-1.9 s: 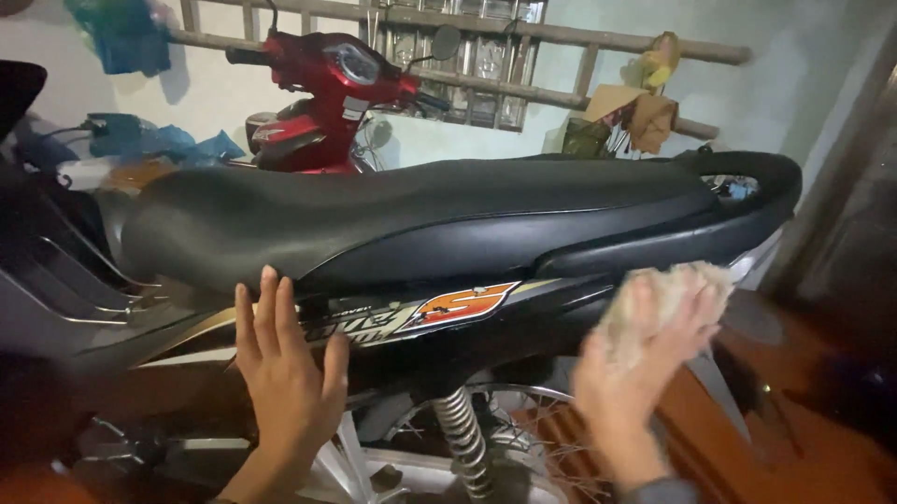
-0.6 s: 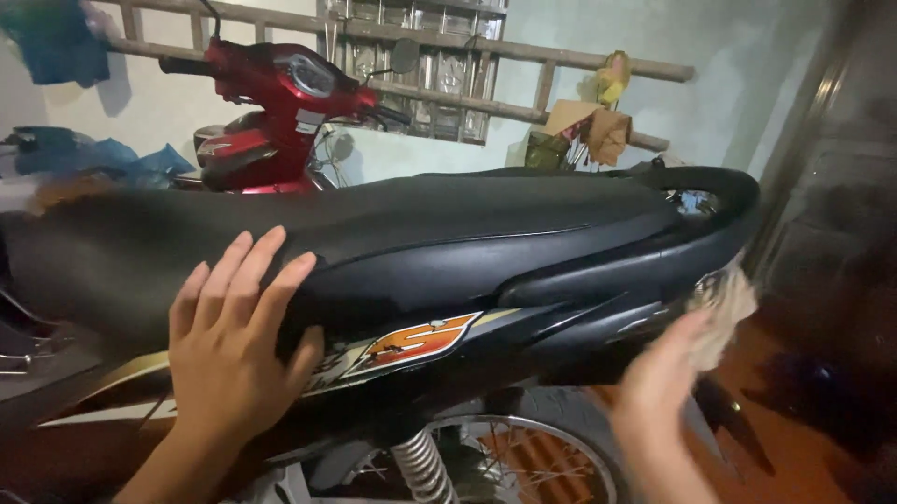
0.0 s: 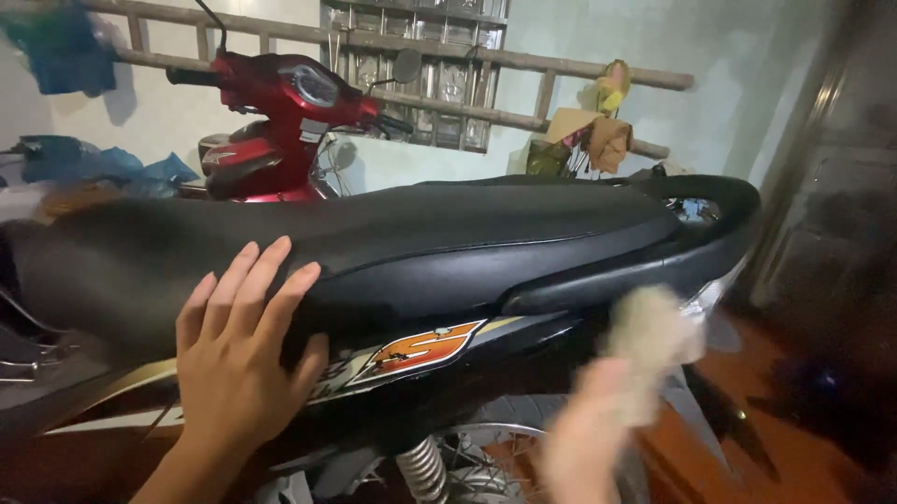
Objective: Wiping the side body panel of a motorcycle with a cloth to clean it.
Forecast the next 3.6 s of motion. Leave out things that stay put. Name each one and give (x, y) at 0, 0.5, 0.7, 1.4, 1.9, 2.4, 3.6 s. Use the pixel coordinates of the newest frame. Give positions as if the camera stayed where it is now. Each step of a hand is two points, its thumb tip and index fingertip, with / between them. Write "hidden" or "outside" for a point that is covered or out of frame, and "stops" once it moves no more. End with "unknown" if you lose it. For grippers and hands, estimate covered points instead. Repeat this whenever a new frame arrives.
off-white cleaning cloth: (650, 343) (552, 360) (611, 346) (462, 406) (323, 391) (330, 420) (433, 386)
left hand: (312, 326)/(314, 275) (310, 328)/(313, 275) (306, 327)/(311, 276) (451, 394)/(459, 339) (336, 436)/(372, 370) (362, 443)/(397, 402) (427, 414)/(471, 377)
right hand: (620, 354)/(679, 310) (495, 374)/(588, 339) (553, 363)/(620, 328) (487, 400)/(477, 315) (520, 272)/(557, 271) (548, 262)/(566, 283) (548, 260)/(565, 283)

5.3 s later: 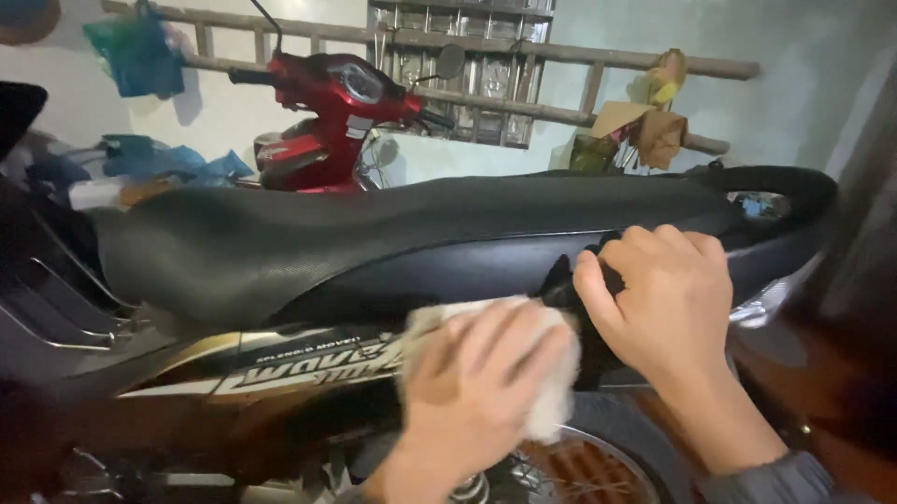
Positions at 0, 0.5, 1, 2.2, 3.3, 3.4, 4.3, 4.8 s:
off-white cleaning cloth: (493, 364) (463, 366) (396, 381) (303, 426) (418, 380) (423, 383) (495, 374) (514, 376)
left hand: (529, 351)/(531, 333) (471, 374)/(510, 332) (420, 392)/(435, 356) (339, 452)/(367, 421) (416, 411)/(430, 358) (446, 390)/(488, 356) (499, 406)/(543, 369) (518, 382)/(573, 357)
right hand: (592, 255)/(614, 293) (591, 259)/(605, 280) (592, 259)/(611, 288) (606, 255)/(621, 296) (608, 255)/(627, 296) (607, 257)/(630, 300) stops

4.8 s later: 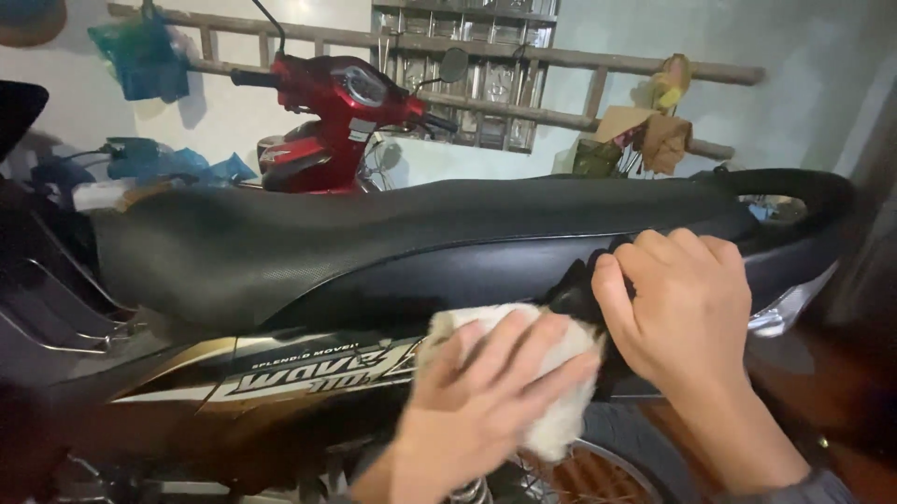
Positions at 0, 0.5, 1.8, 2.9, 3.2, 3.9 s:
off-white cleaning cloth: (512, 375) (442, 394) (403, 384) (426, 381) (453, 391) (402, 398)
left hand: (516, 381)/(573, 355) (437, 412)/(489, 388) (430, 400)/(434, 340) (444, 415)/(475, 364) (447, 413)/(455, 348) (403, 411)/(470, 388)

